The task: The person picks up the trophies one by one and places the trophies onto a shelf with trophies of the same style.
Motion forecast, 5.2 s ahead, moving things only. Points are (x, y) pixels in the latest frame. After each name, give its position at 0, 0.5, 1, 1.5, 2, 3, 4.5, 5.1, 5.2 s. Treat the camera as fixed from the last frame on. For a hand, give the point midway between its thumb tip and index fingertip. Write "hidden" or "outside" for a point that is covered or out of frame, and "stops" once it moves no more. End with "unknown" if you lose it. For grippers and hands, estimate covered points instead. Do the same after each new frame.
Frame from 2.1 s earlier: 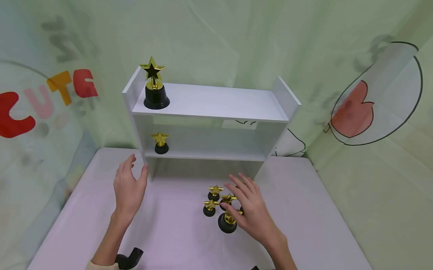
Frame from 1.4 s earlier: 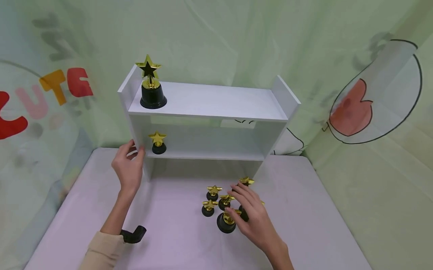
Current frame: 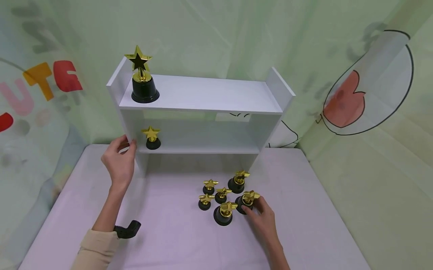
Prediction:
large gold star trophy with black base: (246, 202) (248, 202) (250, 201) (249, 199) (243, 192) (216, 177) (186, 110) (176, 82) (175, 80)
right hand: (256, 200) (258, 201) (260, 201) (259, 200) (253, 195) (228, 181) (197, 113) (186, 82) (186, 81)

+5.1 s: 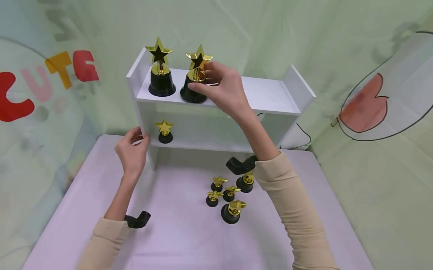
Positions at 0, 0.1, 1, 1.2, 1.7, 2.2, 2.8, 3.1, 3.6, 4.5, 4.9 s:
right hand: (205, 78) (204, 77) (208, 77) (207, 77) (213, 77) (222, 79) (229, 97) (231, 116) (230, 136) (243, 179) (244, 189)

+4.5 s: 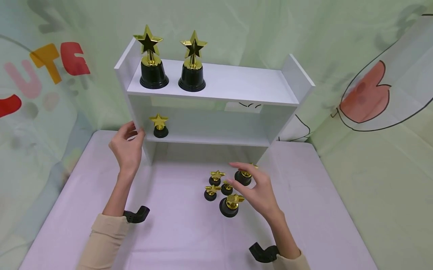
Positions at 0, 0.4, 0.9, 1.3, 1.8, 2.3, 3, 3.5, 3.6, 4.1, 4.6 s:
large gold star trophy with black base: (231, 205) (231, 205) (231, 205) (231, 205) (231, 205) (231, 204) (232, 204) (233, 204) (235, 203) (242, 199) (247, 189)
right hand: (240, 174) (242, 184) (242, 193) (243, 197) (240, 203) (240, 204) (242, 203) (243, 203) (245, 202) (253, 199) (259, 191)

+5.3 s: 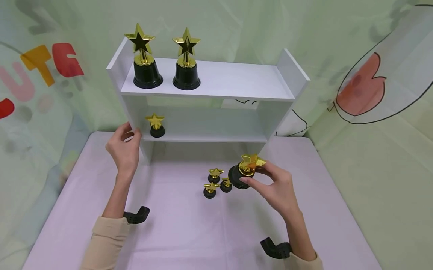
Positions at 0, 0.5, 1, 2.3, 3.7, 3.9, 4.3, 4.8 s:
large gold star trophy with black base: (244, 171) (244, 158) (244, 144) (236, 107) (223, 70) stops
right hand: (256, 173) (256, 161) (256, 147) (246, 111) (232, 75) (232, 73) (233, 71) (240, 67)

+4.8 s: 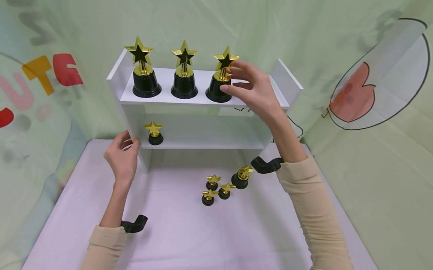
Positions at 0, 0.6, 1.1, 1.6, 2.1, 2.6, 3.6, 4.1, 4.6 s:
right hand: (235, 76) (245, 84) (248, 100) (248, 124) (249, 145) (256, 157) (261, 167) (255, 176) (251, 176)

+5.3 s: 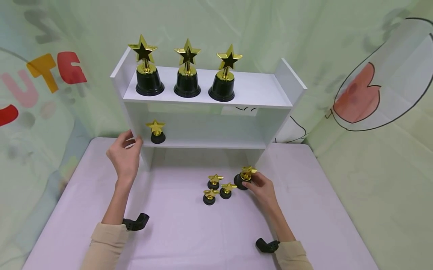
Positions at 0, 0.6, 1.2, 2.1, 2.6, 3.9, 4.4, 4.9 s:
large gold star trophy with black base: (245, 177) (249, 177) (253, 171) (250, 159) (257, 143) (265, 89) (261, 80) (258, 78)
right hand: (255, 177) (259, 176) (263, 172) (262, 160) (268, 144) (275, 91) (270, 82) (267, 79)

